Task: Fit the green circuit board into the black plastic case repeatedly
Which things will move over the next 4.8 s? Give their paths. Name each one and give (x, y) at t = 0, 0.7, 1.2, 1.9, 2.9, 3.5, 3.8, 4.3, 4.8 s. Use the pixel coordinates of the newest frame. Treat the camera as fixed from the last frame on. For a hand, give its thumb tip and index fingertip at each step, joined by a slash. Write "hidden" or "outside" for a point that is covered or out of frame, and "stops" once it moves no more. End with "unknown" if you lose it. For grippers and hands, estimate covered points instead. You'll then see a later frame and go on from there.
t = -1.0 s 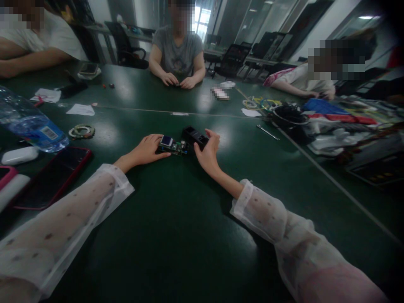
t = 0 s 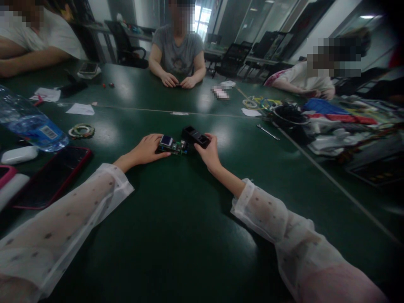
black plastic case: (191, 136) (184, 134) (178, 142) (176, 145) (176, 146) (176, 145) (176, 144) (178, 141) (193, 132)

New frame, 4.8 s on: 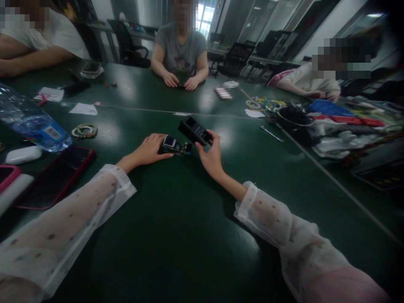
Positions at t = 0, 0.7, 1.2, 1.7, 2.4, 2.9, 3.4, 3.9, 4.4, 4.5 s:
black plastic case: (196, 133) (196, 138) (196, 139) (195, 139) (191, 133) (181, 144) (181, 145) stops
left hand: (173, 155)/(170, 137) (173, 154)/(170, 138) (173, 154)/(170, 139) (173, 154)/(170, 140) (172, 154)/(170, 140) (172, 155)/(170, 136) (172, 156)/(166, 129) (171, 156)/(168, 129) (172, 155)/(170, 134) (172, 155)/(170, 135)
right hand: (197, 142)/(206, 129) (196, 147)/(205, 134) (197, 148)/(204, 135) (197, 147)/(203, 135) (192, 146)/(202, 129) (185, 153)/(188, 135) (185, 155)/(187, 138) (183, 158)/(184, 142) stops

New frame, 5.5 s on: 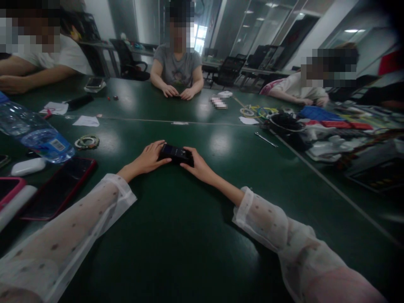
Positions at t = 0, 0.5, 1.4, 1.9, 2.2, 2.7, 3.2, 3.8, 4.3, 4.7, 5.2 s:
black plastic case: (177, 154) (178, 155) (177, 154) (177, 153) (187, 143) (196, 144) (194, 146) (192, 146) (192, 146) (192, 145) (196, 140)
green circuit board with small screen: hidden hidden hidden hidden (173, 154) (174, 153) (174, 153) (171, 152) (172, 154) (173, 162) (174, 161)
left hand: (171, 160)/(168, 144) (171, 159)/(168, 144) (171, 160)/(168, 143) (170, 162)/(166, 139) (170, 162)/(167, 141) (171, 161)/(168, 143) (171, 161)/(169, 144) (169, 159)/(166, 148) (168, 163)/(166, 150) (169, 171)/(168, 154) (171, 171)/(168, 151)
right hand: (182, 165)/(183, 148) (182, 164)/(184, 147) (182, 164)/(183, 150) (182, 162)/(184, 149) (189, 154)/(195, 140) (197, 152)/(203, 141) (195, 153)/(203, 140) (195, 153)/(200, 142) (194, 153)/(199, 142) (193, 153)/(199, 142) (198, 148)/(206, 139)

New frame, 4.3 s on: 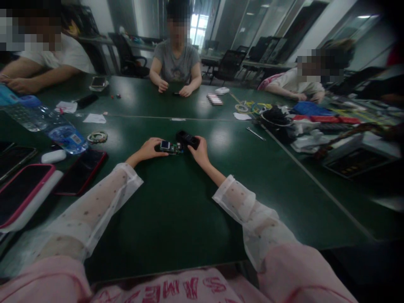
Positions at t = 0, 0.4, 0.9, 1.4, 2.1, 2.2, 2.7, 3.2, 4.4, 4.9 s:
black plastic case: (188, 140) (188, 140) (191, 135) (178, 146) (173, 151) (172, 151) (173, 153) (173, 153) (174, 152) (176, 149)
left hand: (167, 155)/(166, 144) (169, 161)/(167, 147) (169, 161)/(168, 144) (169, 160)/(167, 147) (168, 161)/(162, 136) (168, 161)/(161, 135) (169, 160)/(165, 138) stops
right hand: (190, 146)/(194, 137) (189, 146)/(194, 137) (193, 141)/(199, 134) (183, 154)/(186, 140) (180, 157)/(180, 144) (180, 158)/(179, 145) (179, 160)/(178, 147) (178, 161)/(179, 146) (178, 160)/(180, 149) (178, 157)/(183, 146)

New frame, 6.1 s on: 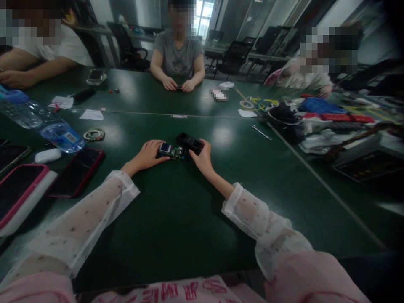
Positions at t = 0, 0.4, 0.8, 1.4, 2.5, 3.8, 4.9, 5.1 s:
black plastic case: (191, 143) (190, 143) (190, 142) (189, 143) (181, 142) (173, 152) stops
right hand: (190, 150)/(199, 139) (190, 150)/(198, 139) (191, 150)/(198, 139) (190, 151)/(197, 139) (186, 151)/(192, 136) (179, 159)/(180, 145) stops

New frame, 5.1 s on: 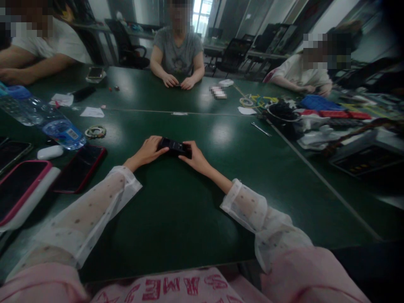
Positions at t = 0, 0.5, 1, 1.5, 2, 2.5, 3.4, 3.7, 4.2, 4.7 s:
black plastic case: (175, 148) (174, 148) (174, 148) (175, 148) (175, 148) (176, 147) (194, 138) stops
right hand: (180, 157)/(183, 144) (179, 158)/(183, 144) (179, 158)/(180, 142) (180, 158)/(180, 143) (180, 157)/(180, 144) (181, 155)/(182, 140) (195, 146)/(202, 136) stops

